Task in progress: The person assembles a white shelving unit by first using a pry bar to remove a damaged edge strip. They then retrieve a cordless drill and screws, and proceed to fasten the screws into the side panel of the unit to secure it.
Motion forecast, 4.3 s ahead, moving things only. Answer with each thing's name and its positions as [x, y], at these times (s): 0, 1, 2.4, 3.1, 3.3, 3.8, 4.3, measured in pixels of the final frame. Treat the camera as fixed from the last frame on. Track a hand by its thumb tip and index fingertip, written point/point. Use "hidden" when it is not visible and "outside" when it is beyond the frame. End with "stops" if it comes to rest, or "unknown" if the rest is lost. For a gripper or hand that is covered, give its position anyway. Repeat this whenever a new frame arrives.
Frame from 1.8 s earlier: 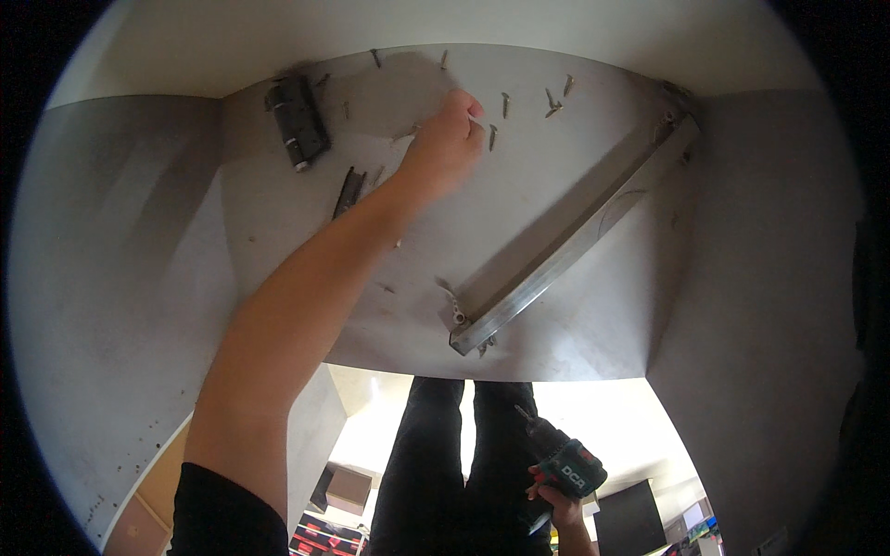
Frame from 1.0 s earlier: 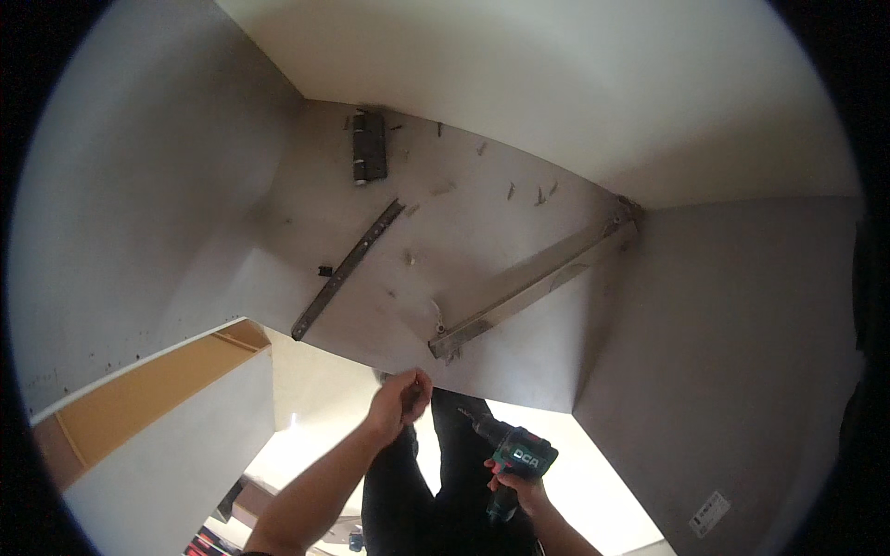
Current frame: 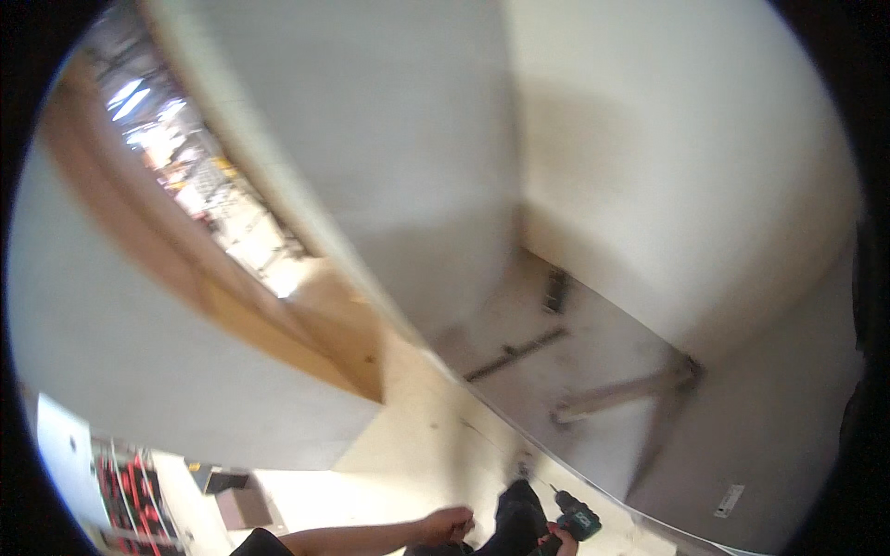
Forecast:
teal and black cordless drill: [576, 518] outside [145, 400] [208, 371] [195, 345] [177, 301] hidden
left hand: [473, 511]/[469, 523] outside [141, 440]/[142, 443] [128, 367]/[130, 366] [127, 338]/[128, 338] [132, 288]/[130, 292] [161, 246]/[158, 249]
right hand: [556, 528]/[551, 530] outside [145, 413]/[148, 408] [204, 377]/[209, 377] [189, 357]/[193, 359] [176, 301]/[179, 303] [184, 266]/[187, 268]

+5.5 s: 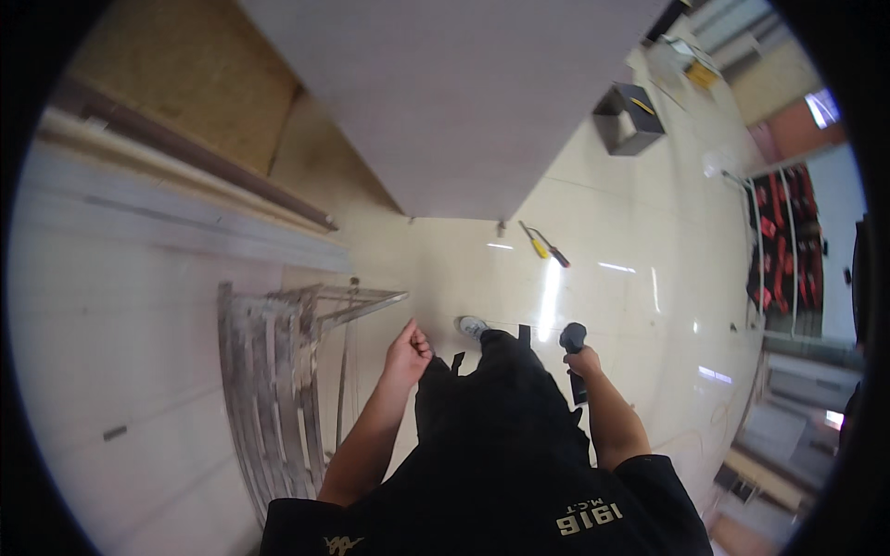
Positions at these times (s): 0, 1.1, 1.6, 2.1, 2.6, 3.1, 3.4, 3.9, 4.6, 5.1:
teal and black cordless drill: [573, 342] [548, 289] [544, 292] [543, 292] [524, 293] [533, 278] stops
left hand: [411, 319]/[415, 335] [493, 257]/[491, 254] [489, 245]/[489, 242] [482, 237]/[483, 235] [493, 234]/[495, 234] [491, 225]/[492, 225] [492, 219]/[492, 222] [494, 219]/[495, 223] [500, 223]/[502, 227] [500, 225]/[502, 227]
right hand: [567, 358]/[570, 355] [547, 302]/[557, 295] [545, 306]/[555, 297] [542, 306]/[554, 296] [531, 306]/[534, 290] [523, 274]/[522, 269] [503, 225]/[498, 229] [497, 219]/[495, 220] stops

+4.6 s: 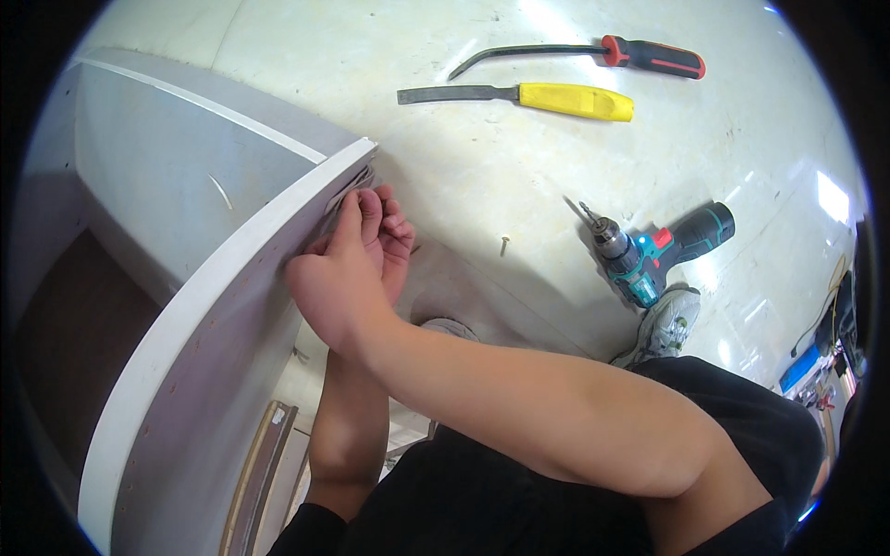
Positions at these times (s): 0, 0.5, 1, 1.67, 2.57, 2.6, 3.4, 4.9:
teal and black cordless drill: [647, 259] [647, 259] [647, 259] [647, 259] [647, 259] [647, 259] [647, 259] [502, 283]
left hand: [366, 195]/[385, 186] [372, 201]/[387, 184] [372, 199]/[384, 182] [377, 198]/[389, 176] [357, 188]/[370, 173] stops
right hand: [301, 256]/[356, 193] [317, 255]/[346, 206] [376, 162]/[371, 193] [372, 164]/[373, 191] [364, 156]/[364, 175] [364, 159]/[365, 176] [360, 157]/[361, 173] [550, 252]/[516, 226]

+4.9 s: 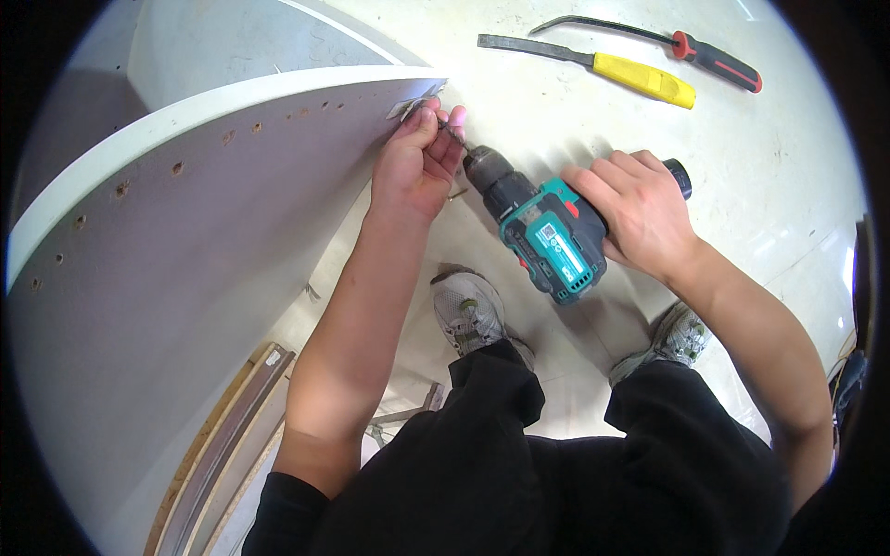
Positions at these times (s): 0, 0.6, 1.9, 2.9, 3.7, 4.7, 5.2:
teal and black cordless drill: [551, 234] [554, 217] [551, 215] [551, 217] [555, 220] [547, 216] [548, 217]
left hand: [428, 112]/[433, 107] [431, 108]/[440, 101] [432, 118]/[440, 112] [553, 198]/[536, 177] [553, 199]/[539, 183] [545, 193]/[533, 179] [546, 193]/[534, 180]
right hand: [600, 217]/[575, 179] [601, 186]/[573, 156] [590, 185]/[570, 163] [584, 185]/[564, 165] [585, 188]/[573, 174] [579, 184]/[562, 163] [581, 184]/[568, 166]

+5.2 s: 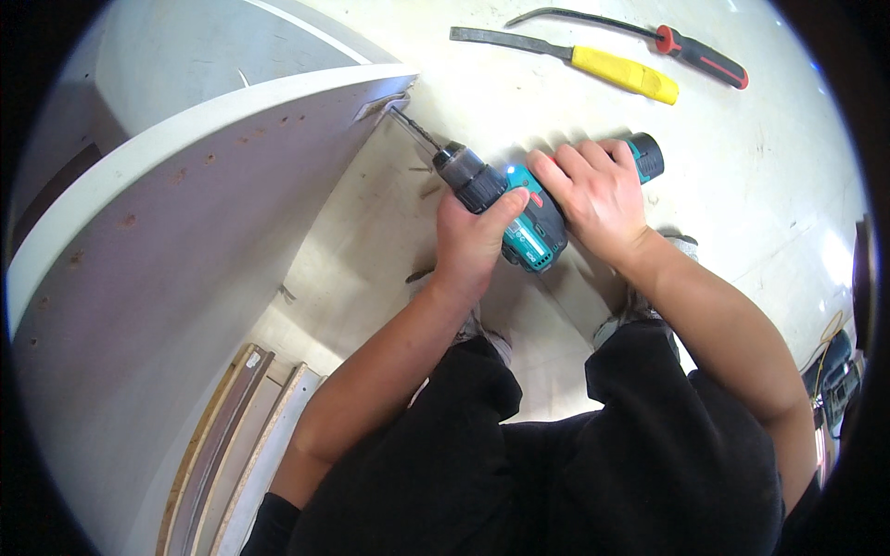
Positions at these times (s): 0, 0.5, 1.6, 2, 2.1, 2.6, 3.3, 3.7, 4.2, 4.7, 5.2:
teal and black cordless drill: [524, 221] [526, 224] [522, 217] [517, 215] [517, 214] [515, 216] [512, 213] [509, 209] [508, 211] [538, 206] [544, 182]
left hand: [522, 194]/[509, 179] [522, 198]/[509, 185] [519, 195]/[505, 182] [514, 189]/[505, 179] [515, 189]/[505, 179] [512, 191]/[499, 178] [506, 189]/[491, 172] [503, 187]/[489, 169] [499, 185]/[486, 172] [397, 142]/[412, 134] [405, 154]/[401, 134]
right hand: [558, 184]/[545, 166] [562, 191]/[545, 166] [558, 185]/[553, 176] [555, 182]/[539, 163] [554, 182]/[537, 160] [551, 182]/[546, 170] [546, 179]/[541, 168] [545, 179]/[539, 166] [545, 175]/[531, 153] [586, 180]/[556, 143] [600, 172]/[564, 120]

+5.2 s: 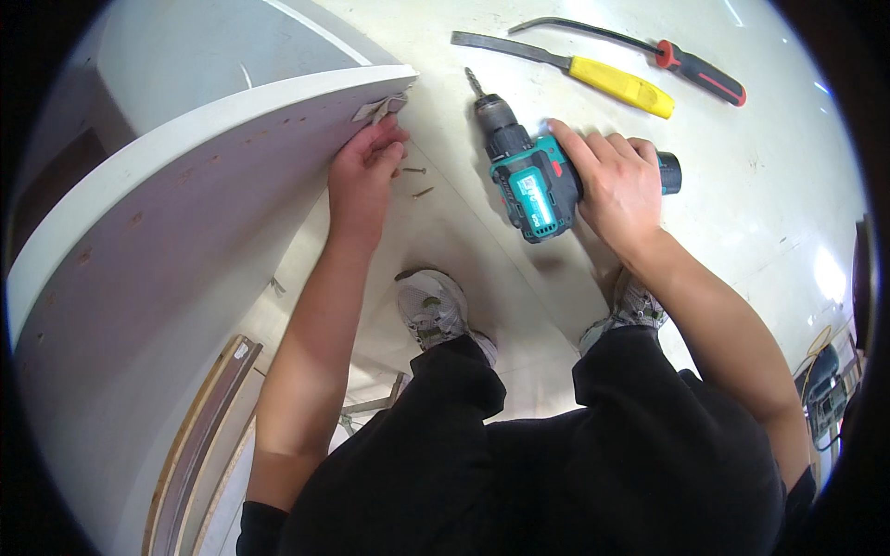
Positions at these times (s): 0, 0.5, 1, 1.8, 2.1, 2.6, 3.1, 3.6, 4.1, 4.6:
teal and black cordless drill: [535, 183] [538, 189] [559, 273] [558, 267] [554, 271] [530, 226] [519, 215] stops
small metal screw: [413, 170] [430, 190] [438, 173] [454, 139] [446, 156] [428, 107] [413, 109] stops
left hand: [401, 150]/[399, 130] [437, 193]/[432, 193] [423, 159]/[430, 158] [430, 119]/[468, 142] [445, 162]/[473, 170] [430, 120]/[452, 115] [413, 120]/[424, 109] [410, 122]/[423, 116] [414, 120]/[426, 110] [410, 118]/[426, 109]
right hand: [591, 176]/[558, 124] [598, 180]/[560, 127] [600, 250]/[569, 209] [602, 241]/[570, 201] [598, 244]/[568, 211] [583, 209]/[557, 176] [566, 187]/[547, 165] [561, 187]/[544, 166] stops

